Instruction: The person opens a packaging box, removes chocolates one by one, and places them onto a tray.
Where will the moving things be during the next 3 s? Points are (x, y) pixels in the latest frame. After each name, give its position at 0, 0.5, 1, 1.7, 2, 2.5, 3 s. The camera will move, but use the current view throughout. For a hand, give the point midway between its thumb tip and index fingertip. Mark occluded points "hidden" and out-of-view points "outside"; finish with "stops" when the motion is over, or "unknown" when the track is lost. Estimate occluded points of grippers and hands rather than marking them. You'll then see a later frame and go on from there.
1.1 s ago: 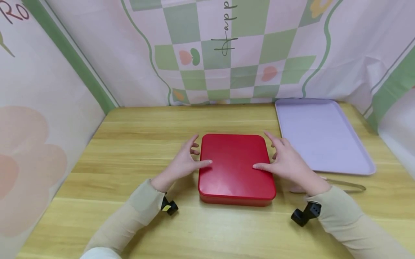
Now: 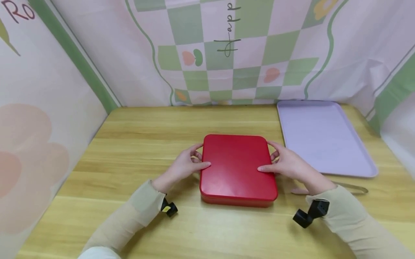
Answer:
red square tin lid: (238, 166) (238, 166) (238, 167) (239, 163) (238, 161) (242, 153) (239, 149)
left hand: (215, 153) (216, 154) (217, 154) (217, 154) (214, 151) (211, 141) (212, 144)
right hand: (271, 154) (271, 154) (272, 154) (274, 150) (275, 150) (284, 143) (282, 139)

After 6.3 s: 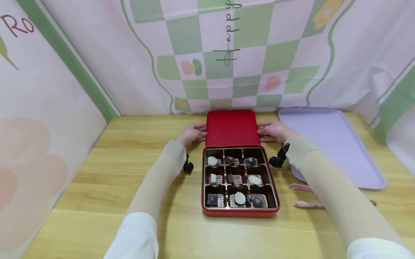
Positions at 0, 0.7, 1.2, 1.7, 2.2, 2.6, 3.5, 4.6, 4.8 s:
pink tongs: (318, 204) (318, 204) (318, 204) (318, 204) (318, 204) (318, 204) (341, 199) (333, 169) (326, 163)
left hand: (215, 129) (212, 125) (211, 129) (212, 143) (211, 157) (214, 163) (215, 167) stops
right hand: (266, 128) (273, 122) (275, 131) (283, 146) (301, 157) (324, 179) (345, 206) (339, 178) (330, 173)

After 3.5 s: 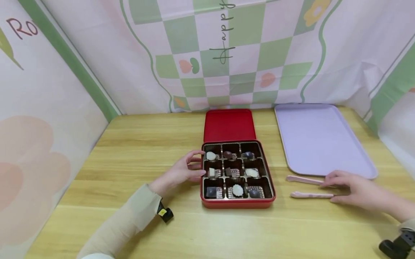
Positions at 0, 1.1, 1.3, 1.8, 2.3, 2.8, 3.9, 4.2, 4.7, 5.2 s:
pink tongs: (325, 189) (316, 165) (309, 160) (292, 146) (277, 141) (270, 138) (258, 144) (258, 144) (260, 143) (265, 142)
round dark chocolate: (248, 155) (248, 155) (248, 155) (248, 155) (248, 155) (248, 155) (247, 154) (246, 153) (245, 149) (246, 143)
right hand: (334, 195) (329, 169) (321, 165) (301, 148) (288, 144) (284, 141) (271, 146) (272, 145) (277, 145) (283, 143)

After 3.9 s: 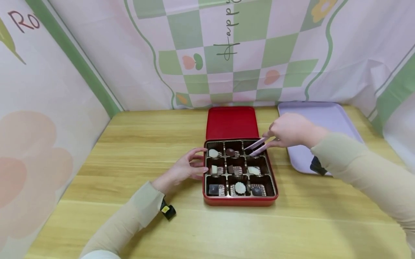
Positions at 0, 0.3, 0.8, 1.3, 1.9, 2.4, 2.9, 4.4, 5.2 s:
pink tongs: (265, 143) (265, 143) (270, 142) (274, 141) (294, 127) (314, 126) (320, 134) (317, 131) (300, 136)
round dark chocolate: (250, 152) (249, 151) (248, 147) (249, 141) (269, 124) (289, 120) (296, 129) (291, 132) (291, 132)
right hand: (275, 144) (276, 144) (281, 143) (287, 141) (306, 129) (328, 126) (334, 135) (332, 132) (314, 137)

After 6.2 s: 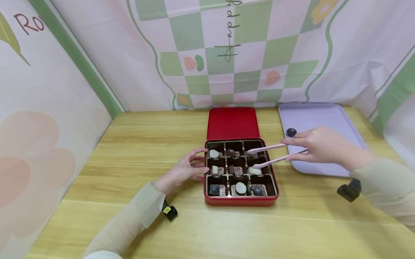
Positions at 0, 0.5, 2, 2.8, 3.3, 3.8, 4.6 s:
pink tongs: (281, 153) (279, 155) (271, 156) (267, 158) (269, 159) (270, 158) (283, 148)
white chocolate piece: (255, 171) (255, 171) (255, 171) (256, 168) (253, 169) (251, 168) (258, 150)
right hand: (292, 153) (288, 157) (281, 156) (280, 158) (281, 159) (279, 159) (297, 150)

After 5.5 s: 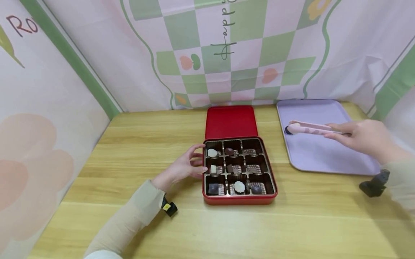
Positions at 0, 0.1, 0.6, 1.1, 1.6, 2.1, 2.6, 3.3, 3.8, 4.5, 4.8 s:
pink tongs: (319, 129) (325, 127) (328, 127) (328, 131) (328, 129) (325, 125) (316, 126) (293, 137) (281, 151) (284, 163) (284, 166)
white chocolate piece: (293, 126) (298, 123) (304, 123) (304, 128) (304, 132) stops
right hand: (336, 131) (340, 129) (344, 129) (341, 131) (341, 130) (339, 127) (331, 127) (304, 139) (293, 153) (294, 164) (295, 167)

